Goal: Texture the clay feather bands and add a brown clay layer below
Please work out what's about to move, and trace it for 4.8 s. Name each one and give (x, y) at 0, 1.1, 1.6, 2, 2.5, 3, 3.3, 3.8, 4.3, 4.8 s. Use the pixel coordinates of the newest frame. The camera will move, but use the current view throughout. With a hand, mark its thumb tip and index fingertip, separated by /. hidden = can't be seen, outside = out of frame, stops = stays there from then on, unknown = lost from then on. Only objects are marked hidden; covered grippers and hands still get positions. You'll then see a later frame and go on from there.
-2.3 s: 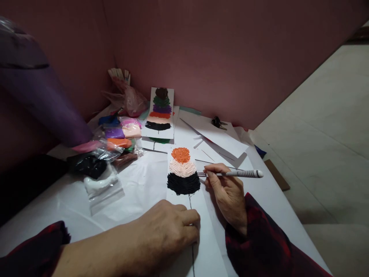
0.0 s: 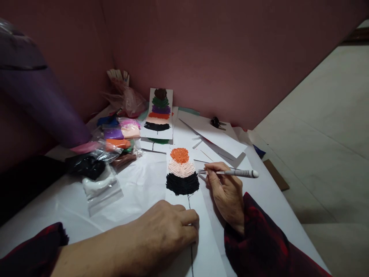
metal fork with striped white handle: (228, 172) (228, 174) (227, 174) (228, 175) (227, 175) (226, 176) (232, 177) (233, 179) stops

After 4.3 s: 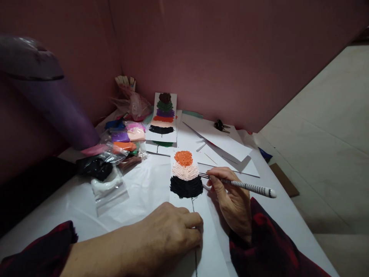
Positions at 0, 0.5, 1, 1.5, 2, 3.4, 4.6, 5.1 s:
metal fork with striped white handle: (236, 183) (236, 184) (237, 187) (237, 190) (236, 192) (215, 224) (160, 163) (156, 158)
left hand: (182, 243)/(190, 253) (182, 243)/(190, 253) (183, 240)/(189, 250) (184, 241)/(189, 252) (183, 244)/(189, 250) (195, 225)/(201, 231) (173, 164)/(169, 179) (172, 164)/(170, 167)
right hand: (213, 176)/(208, 175) (213, 177)/(208, 176) (212, 178)/(207, 176) (211, 180)/(206, 177) (211, 180)/(206, 178) (199, 202)/(188, 192) (202, 192)/(194, 193) (200, 192)/(194, 195)

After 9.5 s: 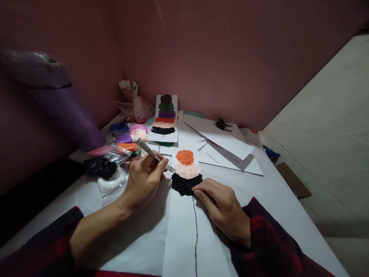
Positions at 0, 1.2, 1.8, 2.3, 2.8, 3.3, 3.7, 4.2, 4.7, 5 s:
metal fork with striped white handle: (155, 156) (156, 157) (156, 165) (182, 235) (240, 220) (246, 182) (242, 185) (233, 187) (233, 189) (229, 194)
left hand: (168, 159)/(165, 164) (166, 162)/(164, 166) (171, 167)/(172, 170) (195, 211)/(190, 219) (199, 218)/(202, 212) (203, 245)/(197, 241) (204, 253)/(209, 237) (198, 246)/(199, 244) (199, 251)/(198, 243) (196, 248)/(199, 244)
right hand: (198, 191)/(193, 196) (198, 191)/(193, 197) (198, 190)/(192, 194) (199, 210)/(189, 201) (211, 190)/(201, 189) (217, 171)/(210, 170) (208, 178)/(204, 178) (201, 183)/(198, 183) (201, 184)/(199, 184) (196, 189)/(194, 189)

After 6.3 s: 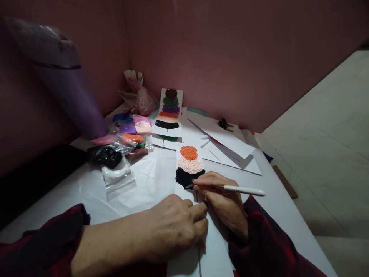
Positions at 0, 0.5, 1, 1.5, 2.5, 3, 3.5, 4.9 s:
metal fork with striped white handle: (225, 188) (233, 227) (199, 199) (214, 193) (207, 197) (207, 198) (205, 197) (212, 195)
left hand: (198, 232)/(201, 236) (204, 179)/(198, 199) (201, 175)/(188, 183) (209, 231)/(201, 232) (189, 230)/(192, 239) (185, 227)/(192, 238) (192, 224)/(193, 236) (191, 181)/(196, 184)
right hand: (196, 184)/(194, 184) (204, 199)/(199, 205) (210, 199)/(200, 179) (210, 189)/(200, 184) (202, 194)/(201, 202) (202, 194)/(201, 203) (202, 188)/(203, 201) (213, 187)/(207, 178)

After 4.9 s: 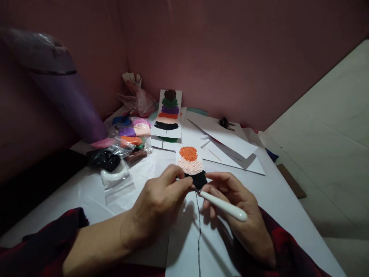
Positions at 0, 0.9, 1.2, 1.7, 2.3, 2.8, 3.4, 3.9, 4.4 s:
metal fork with striped white handle: (210, 199) (171, 169) (171, 169) (174, 170) (177, 173) (177, 173) (173, 171) (167, 165) (171, 168)
left hand: (188, 184)/(194, 187) (182, 169)/(183, 181) (183, 169)/(185, 180) (184, 170)/(185, 183) (185, 172)/(180, 188) (185, 171)/(178, 187) (182, 168)/(177, 185) (179, 164)/(177, 179) (181, 167)/(180, 180)
right hand: (211, 190)/(206, 180) (205, 194)/(195, 194) stops

